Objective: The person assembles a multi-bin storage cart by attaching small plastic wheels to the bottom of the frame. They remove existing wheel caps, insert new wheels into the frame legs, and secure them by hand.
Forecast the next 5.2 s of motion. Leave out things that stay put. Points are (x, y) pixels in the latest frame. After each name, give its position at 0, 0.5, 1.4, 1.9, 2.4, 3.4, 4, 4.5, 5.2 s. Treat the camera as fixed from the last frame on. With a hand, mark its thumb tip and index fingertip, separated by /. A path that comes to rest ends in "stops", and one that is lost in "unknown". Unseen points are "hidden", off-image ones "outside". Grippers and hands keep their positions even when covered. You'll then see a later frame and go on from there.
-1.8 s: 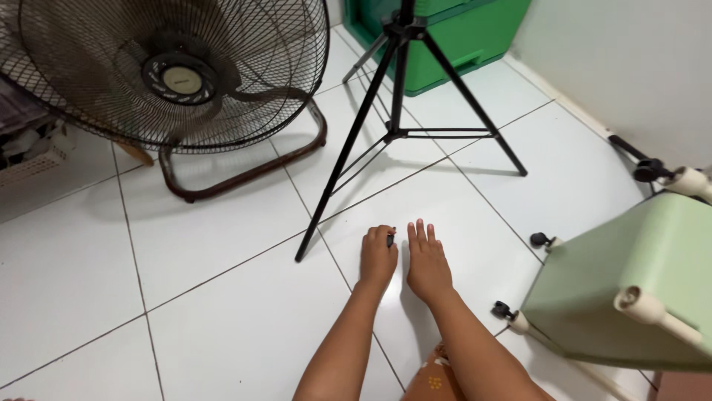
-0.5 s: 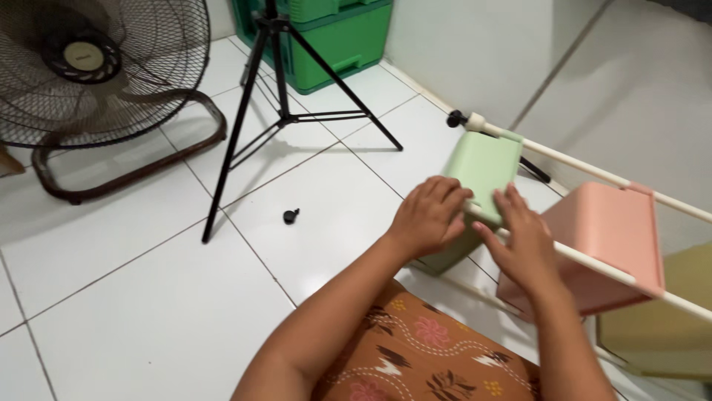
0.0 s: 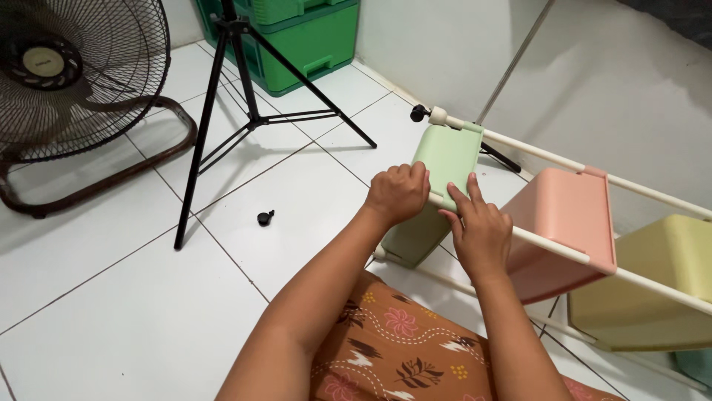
pastel multi-bin storage cart: (562, 239) (543, 238) (543, 238) (543, 238) (548, 235) (572, 249) (579, 250) stops
cream plastic wheel socket: hidden (363, 178) (259, 211) (253, 220) stops
left hand: (423, 175)/(412, 178) (354, 175)/(344, 182) (260, 218)/(253, 215) (296, 194)/(293, 185) (375, 180)/(376, 172) (419, 136)/(417, 152) (410, 138)/(413, 152) stops
right hand: (442, 213)/(450, 187) (432, 216)/(446, 187) (313, 233)/(303, 202) (315, 197)/(311, 163) (461, 174)/(467, 160) (425, 157)/(427, 140) (424, 155)/(422, 137) stops

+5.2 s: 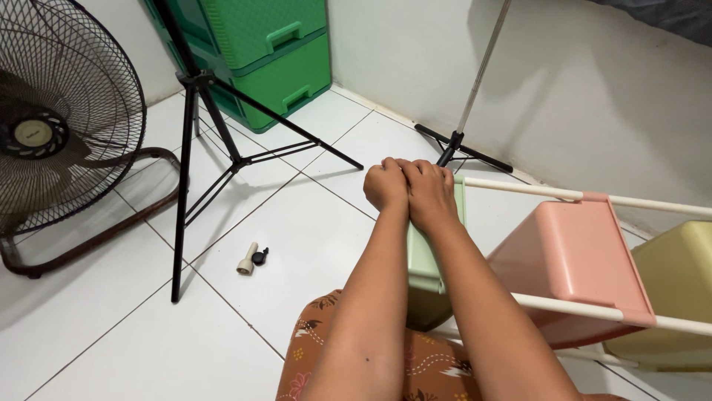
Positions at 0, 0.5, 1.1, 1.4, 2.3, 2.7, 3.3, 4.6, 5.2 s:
pastel multi-bin storage cart: (573, 273) (570, 271) (576, 274) (577, 276) (577, 277) (449, 235) (449, 235) (449, 235) (584, 272)
black caster wheel: hidden hidden (387, 168) (386, 169) (366, 189) (357, 197) (271, 225) hidden (268, 236)
cream plastic wheel socket: (384, 148) (384, 148) (384, 148) (384, 148) (384, 148) (384, 148) (384, 148) (384, 148) (433, 173)
left hand: (386, 161)/(396, 176) (397, 159)/(398, 179) (396, 164)/(395, 175) (396, 162)/(396, 172) (345, 188)/(349, 197) (361, 180)/(363, 195) (283, 226)/(269, 220) (294, 228)/(293, 216) (414, 159)/(401, 155)
right hand: (400, 180)/(395, 162) (404, 180)/(403, 158) (408, 178)/(403, 164) (409, 178)/(404, 163) (410, 181)/(409, 168) (401, 179)/(406, 153) (297, 235)/(298, 211) (296, 232)/(292, 205) (452, 183)/(464, 158)

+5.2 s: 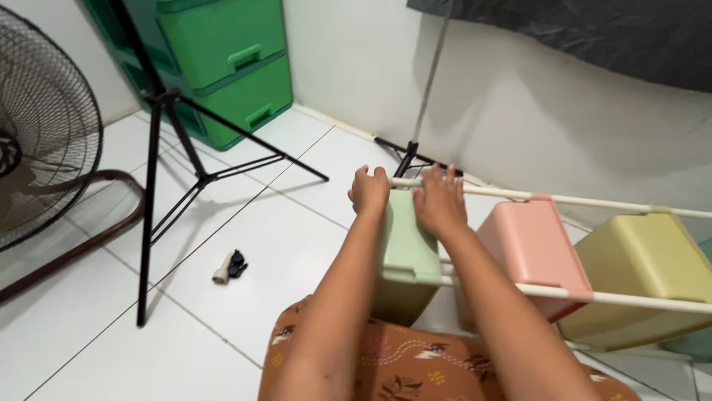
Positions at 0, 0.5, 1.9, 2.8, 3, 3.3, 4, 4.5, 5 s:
pastel multi-bin storage cart: (532, 258) (539, 258) (534, 257) (533, 257) (533, 257) (497, 257) (434, 257) stops
cream plastic wheel socket: (396, 182) (401, 181) (395, 182) (396, 180) (395, 179) (375, 185) (384, 176) (279, 219) (229, 257)
left hand: (379, 170)/(366, 167) (388, 171)/(381, 174) (380, 168)/(378, 175) (379, 162)/(376, 177) (380, 164)/(376, 168) (352, 170)/(357, 179) (382, 172)/(366, 178) (284, 224)/(274, 231) (236, 264)/(228, 261)

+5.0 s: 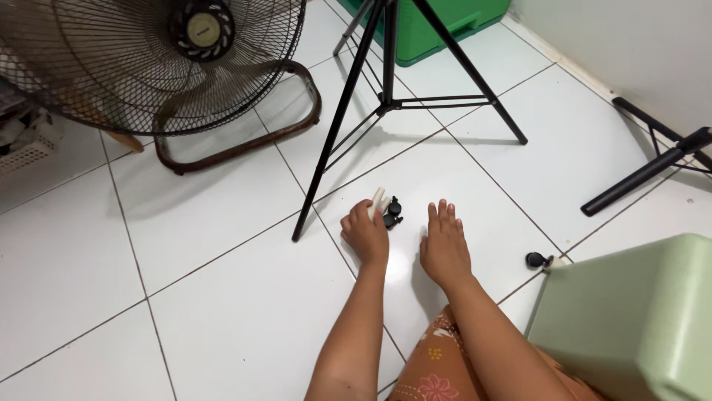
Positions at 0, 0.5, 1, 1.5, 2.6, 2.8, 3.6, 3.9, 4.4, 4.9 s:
pastel multi-bin storage cart: (634, 323) (634, 323) (634, 323) outside outside outside outside outside outside outside
left hand: (380, 211)/(372, 205) (378, 208)/(372, 198) (473, 211)/(471, 213) outside outside outside outside (711, 281)/(711, 265) (645, 243)/(642, 228) (642, 216)/(640, 177)
right hand: (426, 238)/(435, 205) (430, 237)/(438, 205) (477, 227)/(485, 189) outside outside outside outside outside outside outside

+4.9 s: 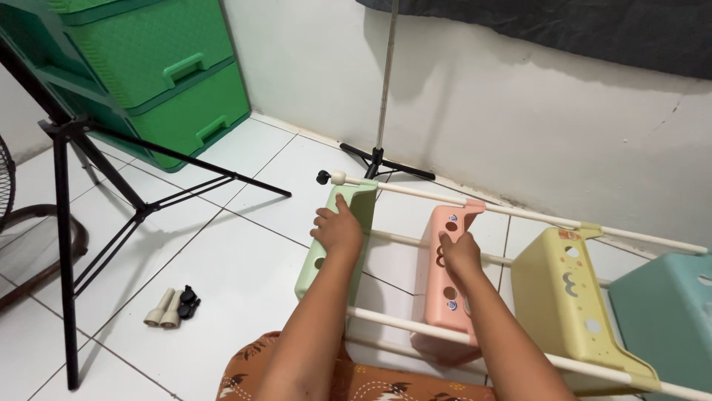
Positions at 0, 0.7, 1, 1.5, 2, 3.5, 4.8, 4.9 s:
pastel multi-bin storage cart: (484, 278) (488, 271) (489, 271) (490, 295) (487, 296) (476, 275) (472, 281) (472, 283)
left hand: (346, 218)/(335, 194) (358, 189)/(351, 150) (374, 194)/(369, 180) (375, 246)/(369, 231) (375, 271)/(373, 257) (300, 239)/(296, 264) (288, 242)/(293, 257) (291, 243)/(293, 259)
right hand: (442, 233)/(458, 237) (436, 238)/(459, 241) (433, 247)/(484, 236) (445, 242)/(435, 238) (447, 262)/(436, 257) (298, 274)/(306, 250) stops

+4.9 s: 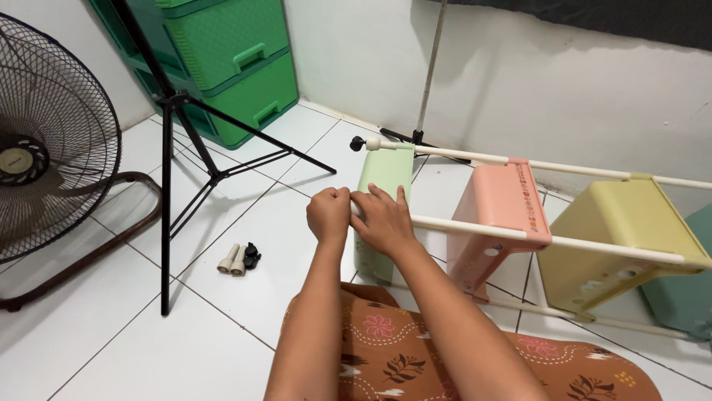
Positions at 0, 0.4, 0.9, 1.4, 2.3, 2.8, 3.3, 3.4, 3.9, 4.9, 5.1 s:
black caster wheel: hidden hidden hidden (345, 208) (324, 203) (260, 208) (229, 239) (236, 243) (267, 240) (258, 239) (258, 239)
left hand: (342, 192)/(343, 207) (345, 193)/(343, 207) (338, 191)/(341, 203) (339, 188)/(344, 209) (300, 190)/(306, 199) (247, 194)/(260, 208) (238, 236)/(231, 234) (247, 243)/(237, 239) (274, 249)/(267, 238) (339, 212)/(339, 199) (371, 195)/(370, 184)
right hand: (348, 216)/(353, 194) (346, 218)/(354, 197) (344, 219)/(353, 195) (346, 213)/(349, 201) (352, 218)/(340, 210) (322, 217)/(312, 205) (270, 249)/(266, 231) (276, 254)/(271, 238) (293, 254)/(286, 236) (340, 210)/(328, 193) (387, 203)/(383, 193)

